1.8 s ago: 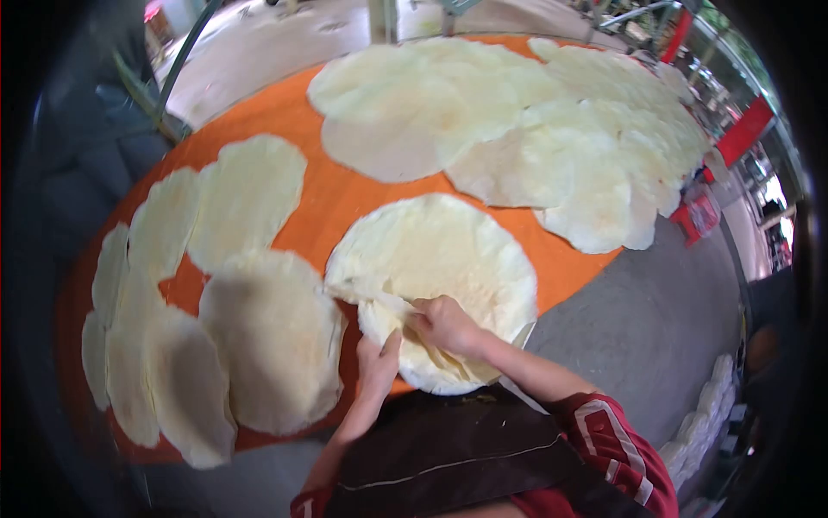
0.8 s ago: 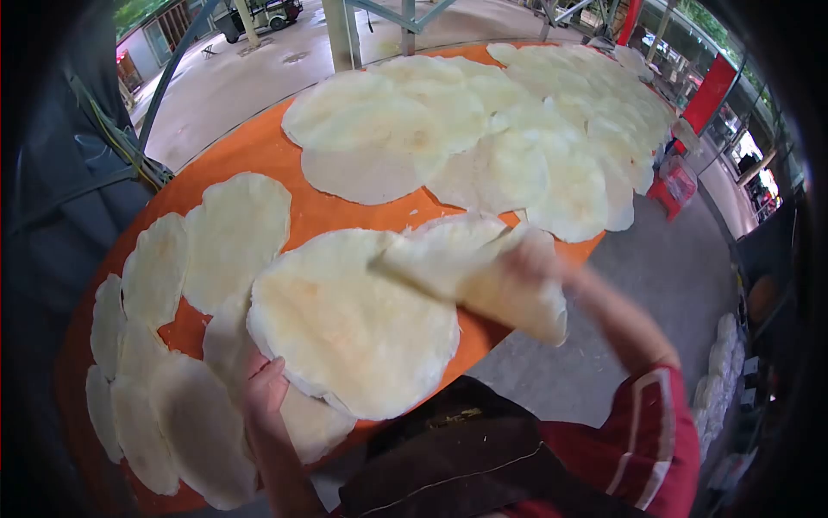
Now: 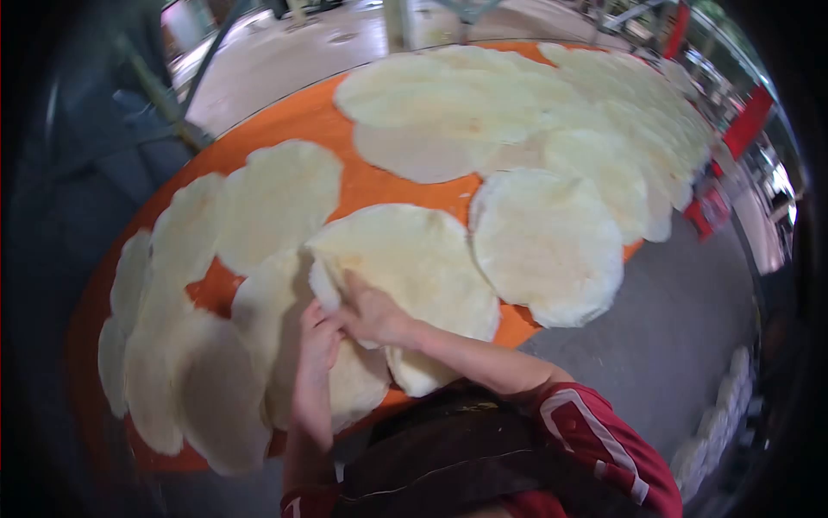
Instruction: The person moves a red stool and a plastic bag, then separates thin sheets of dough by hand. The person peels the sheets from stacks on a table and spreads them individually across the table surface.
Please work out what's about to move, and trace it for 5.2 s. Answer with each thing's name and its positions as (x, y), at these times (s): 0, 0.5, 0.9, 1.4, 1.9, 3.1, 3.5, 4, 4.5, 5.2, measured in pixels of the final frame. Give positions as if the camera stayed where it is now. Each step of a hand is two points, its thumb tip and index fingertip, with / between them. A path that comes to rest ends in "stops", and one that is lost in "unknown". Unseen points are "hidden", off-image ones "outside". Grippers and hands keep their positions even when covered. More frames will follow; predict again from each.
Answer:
thin round dough sheet: (408, 285) (426, 202) (504, 83) (469, 190) (395, 276) (604, 196) (532, 104) hidden hidden (412, 201)
thin round dough sheet: hidden hidden (364, 340) (365, 338) (312, 308) (312, 308) (312, 308) (312, 308) (312, 308) (284, 341)
thin round dough sheet: hidden hidden hidden hidden hidden (440, 298) (436, 301) (549, 258) (473, 268) (473, 268)
right hand: (344, 312)/(356, 279) (504, 105)/(503, 101) (522, 18)/(516, 11) (508, 123)/(506, 112) (399, 328)/(401, 324) (679, 111)/(672, 112) (504, 171)/(490, 155) (547, 252)/(539, 242) (586, 270)/(592, 246) (353, 389)/(339, 373)

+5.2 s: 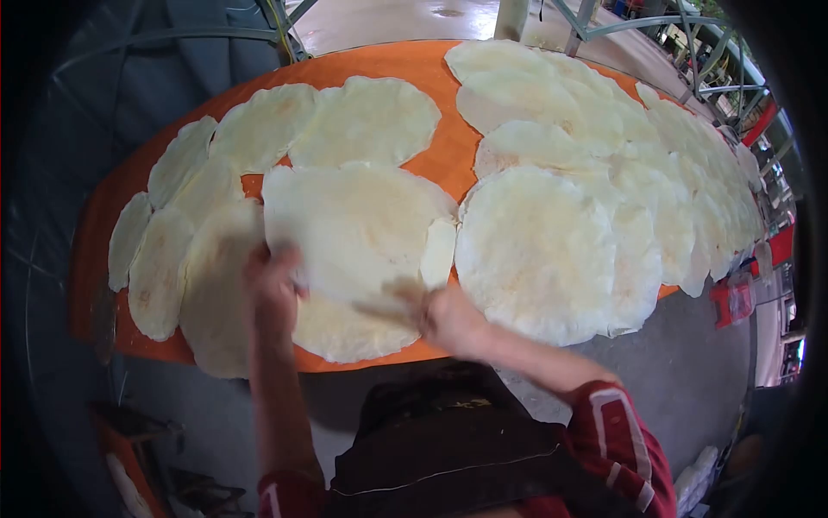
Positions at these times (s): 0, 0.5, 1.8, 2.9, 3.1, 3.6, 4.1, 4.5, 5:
thin round dough sheet: (362, 236) (472, 117) hidden hidden hidden hidden hidden hidden hidden
thin round dough sheet: (352, 330) (352, 330) (223, 192) (241, 233) (254, 228) (372, 89) (305, 35) stops
thin round dough sheet: hidden hidden hidden hidden hidden (288, 242) (268, 219) (311, 113) (416, 113)
left hand: (295, 246)/(298, 243) (425, 161)/(428, 159) (264, 339)/(266, 312) (254, 287)/(253, 272) (266, 290)/(265, 281) (238, 293)/(241, 291) (198, 279)/(230, 259) (230, 268)/(249, 261) (233, 303)/(231, 295)
right hand: (415, 307)/(405, 287) (604, 176)/(585, 153) (319, 192)/(310, 190) (269, 274)/(271, 280) (259, 284)/(271, 282) (414, 17)/(417, 18) (274, 151)/(269, 150) (338, 62)/(331, 67) (390, 161)/(373, 143)

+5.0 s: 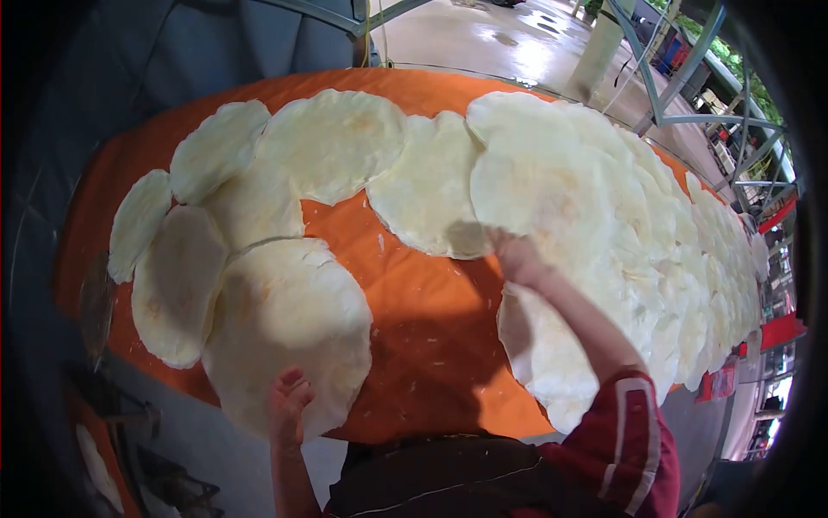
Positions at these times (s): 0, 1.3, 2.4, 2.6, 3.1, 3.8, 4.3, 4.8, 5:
thin round dough sheet: (427, 184) (414, 287) (507, 210) (587, 132) (491, 234) stops
thin round dough sheet: hidden hidden (355, 321) (358, 330) (354, 326) (430, 378) (386, 442) (445, 423) (494, 390)
thin round dough sheet: (287, 334) (287, 334) (287, 334) (287, 334) (287, 334) (277, 346) (265, 351) (263, 355) (286, 342)
left hand: (303, 385)/(296, 371) (356, 320)/(353, 300) (281, 356)/(279, 337) (276, 362)/(280, 347) (264, 377)/(309, 356) (221, 417)/(222, 404) (222, 398)/(213, 375) (199, 393)/(193, 369) (220, 394)/(220, 377)
right hand: (505, 253)/(488, 224) (403, 373)/(389, 301) (589, 142)/(584, 133) (662, 97)/(651, 84) (370, 407)/(362, 365) (456, 439)/(456, 414) (236, 417)/(235, 381) (395, 413)/(403, 384) (453, 418)/(469, 397)

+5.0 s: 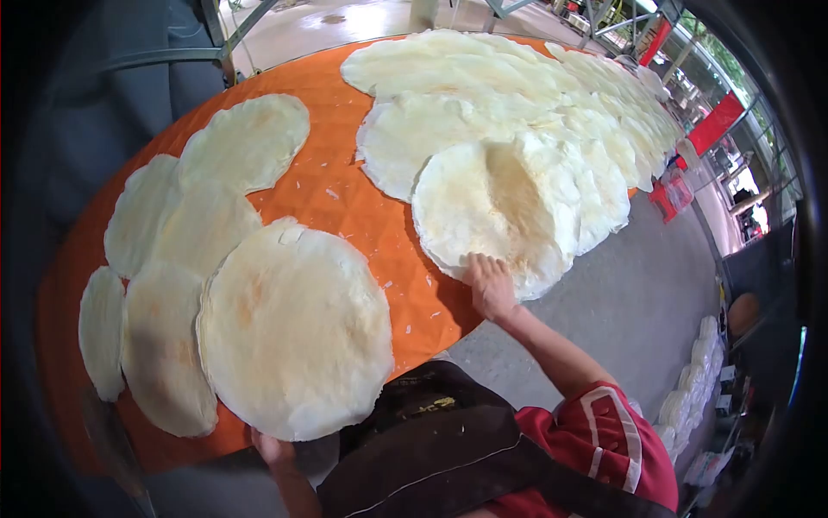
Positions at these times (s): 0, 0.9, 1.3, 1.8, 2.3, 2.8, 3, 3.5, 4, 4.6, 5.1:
thin round dough sheet: (492, 218) (485, 227) (451, 276) (451, 276) (451, 276) (451, 276) (451, 276) (451, 276) (451, 276) (451, 276) hidden
thin round dough sheet: (296, 328) (295, 328) (259, 349) (308, 203) (369, 169) (381, 177) (385, 180) hidden hidden hidden hidden
thin round dough sheet: hidden hidden hidden (279, 346) (282, 343) (248, 213) (299, 19) (331, 104) (331, 104) (331, 104) hidden
thin round dough sheet: (246, 145) (246, 145) (246, 145) (246, 145) (246, 145) (246, 145) (246, 145) (243, 150) (247, 142) (281, 176) (328, 66)
left hand: (268, 418)/(258, 404) (271, 421)/(261, 404) (262, 402)/(248, 391) (269, 411)/(269, 401) (238, 425)/(260, 396) (229, 432)/(243, 402) (228, 429)/(237, 400) (220, 397)/(230, 373) (211, 339)/(229, 320) (274, 203)/(251, 189) (253, 190)/(251, 185)
right hand: (478, 282)/(477, 255) (486, 296)/(481, 272) (289, 417)/(270, 364) (357, 117)/(357, 117) (403, 233)/(388, 214) (273, 150)/(272, 149) outside (293, 183)/(285, 173) (251, 90)/(246, 91) (326, 154)/(326, 154) (374, 4)/outside

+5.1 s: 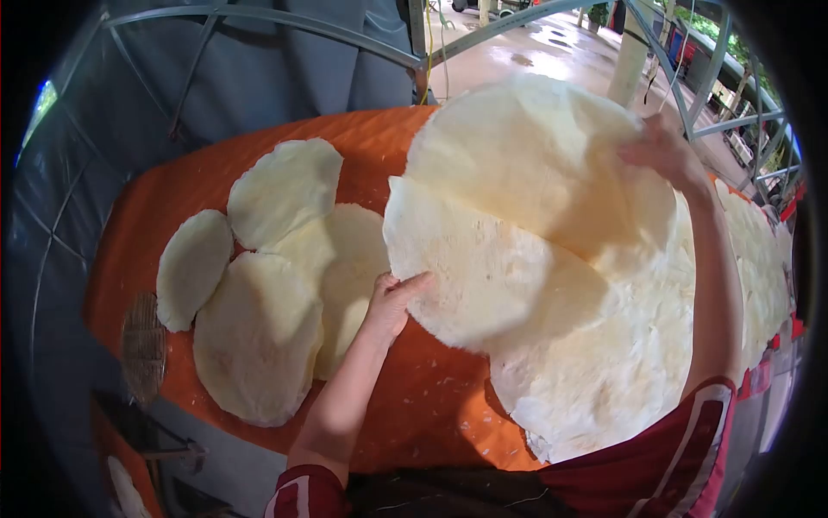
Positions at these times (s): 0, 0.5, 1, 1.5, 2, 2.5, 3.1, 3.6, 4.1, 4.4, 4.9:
thin round dough sheet: (543, 166) (529, 141) (538, 257) (538, 257) (538, 257) (538, 257) hidden hidden hidden hidden hidden
thin round dough sheet: (489, 272) (437, 323) (438, 320) (441, 319) (488, 284) (554, 109) (484, 148) hidden hidden hidden hidden
thin round dough sheet: hidden hidden hidden hidden (403, 346) (421, 332) (465, 268) (452, 217) (419, 255) stops
thin round dough sheet: (347, 272) (347, 272) (347, 272) (347, 272) (347, 272) (347, 272) (347, 272) (347, 272) (331, 297) (323, 341) (377, 379)
left hand: (425, 283)/(422, 268) (374, 346)/(376, 340) (392, 355)/(379, 334) (400, 351)/(395, 323) (365, 370)/(360, 354) (349, 372)/(355, 359) (335, 359)/(378, 339) (279, 425)/(295, 408) (274, 435)/(296, 430) (295, 417)/(322, 408) (367, 419)/(366, 386)
right hand: (630, 145)/(635, 126) (593, 129)/(585, 121) (417, 398)/(412, 331) (419, 368)/(424, 313) (525, 247)/(525, 240) (555, 75)/(553, 70) (512, 223)/(499, 215) (441, 283)/(447, 249) (380, 305)/(391, 308) (400, 363)/(404, 373) (380, 444)/(411, 388)

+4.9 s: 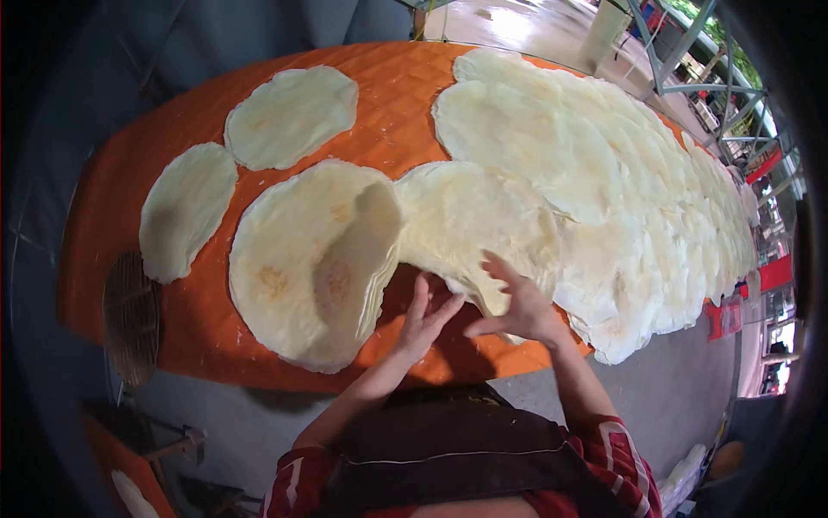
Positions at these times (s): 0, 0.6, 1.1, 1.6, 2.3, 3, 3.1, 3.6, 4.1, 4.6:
thin round dough sheet: (476, 240) (497, 265) (385, 292) (377, 290) (395, 281) (630, 191) (641, 190) (437, 310) (452, 306) (475, 301)
thin round dough sheet: hidden hidden hidden hidden hidden (332, 272) (325, 275) (309, 271) stops
left hand: (454, 300)/(440, 270) (382, 356)/(389, 328) (359, 334)/(362, 305) (359, 334)/(366, 295) (372, 322)/(366, 300) (246, 272)/(245, 254) (238, 266)/(234, 253) (407, 325)/(407, 284) (394, 318)/(410, 281) (367, 294)/(372, 278)
right hand: (476, 322)/(494, 257) (574, 265)/(578, 276) (371, 371)/(380, 291) (386, 347)/(399, 285) (385, 335)/(390, 326) (736, 130)/(731, 113) (700, 122)/(697, 107) (408, 314)/(402, 295) (406, 341)/(420, 299) (489, 303)/(488, 286)

